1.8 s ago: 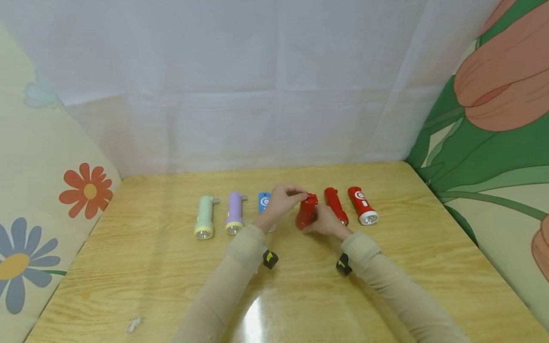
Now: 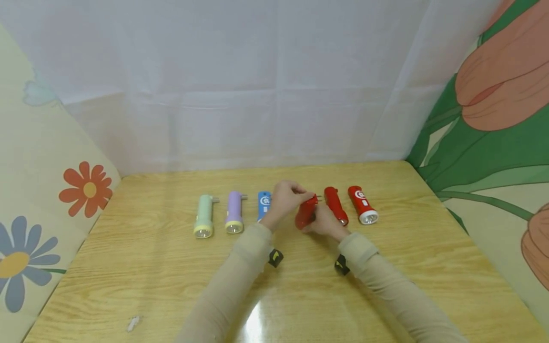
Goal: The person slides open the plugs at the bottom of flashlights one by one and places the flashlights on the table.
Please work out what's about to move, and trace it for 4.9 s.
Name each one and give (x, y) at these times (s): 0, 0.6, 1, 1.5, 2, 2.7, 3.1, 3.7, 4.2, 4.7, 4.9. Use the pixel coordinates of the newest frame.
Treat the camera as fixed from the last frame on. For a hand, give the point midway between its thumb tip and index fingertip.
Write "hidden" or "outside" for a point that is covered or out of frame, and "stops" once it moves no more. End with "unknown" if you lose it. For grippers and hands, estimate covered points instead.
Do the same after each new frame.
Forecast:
left hand: (313, 197) (314, 196) (314, 195) (313, 193) (311, 190) (311, 188) (309, 187) (306, 186) stops

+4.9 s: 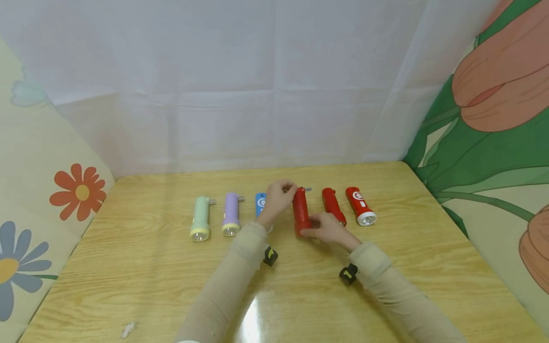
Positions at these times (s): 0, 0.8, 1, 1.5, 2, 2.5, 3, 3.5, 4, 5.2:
left hand: (300, 188) (299, 189) (298, 189) (296, 191) (295, 193) (295, 195) (296, 193) (295, 190) (294, 195) (308, 200)
right hand: (304, 229) (304, 225) (304, 224) (303, 222) (303, 221) (303, 220) (305, 220) (309, 220) (318, 221) (338, 224)

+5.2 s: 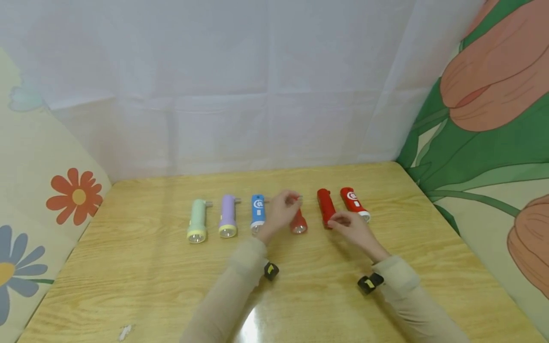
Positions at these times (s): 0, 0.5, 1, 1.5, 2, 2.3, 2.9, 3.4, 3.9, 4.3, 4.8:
left hand: (303, 200) (313, 196) (318, 193) (318, 193) (320, 193) (321, 194) (322, 193) (321, 190) (324, 186) (325, 181) (326, 179)
right hand: (333, 223) (341, 218) (343, 216) (340, 215) stops

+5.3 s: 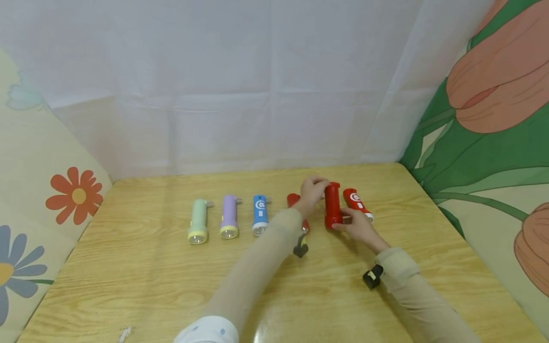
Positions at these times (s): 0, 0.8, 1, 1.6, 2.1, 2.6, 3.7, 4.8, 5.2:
left hand: (333, 181) (335, 184) (337, 185) (342, 191) (343, 194) (343, 196) (345, 197) stops

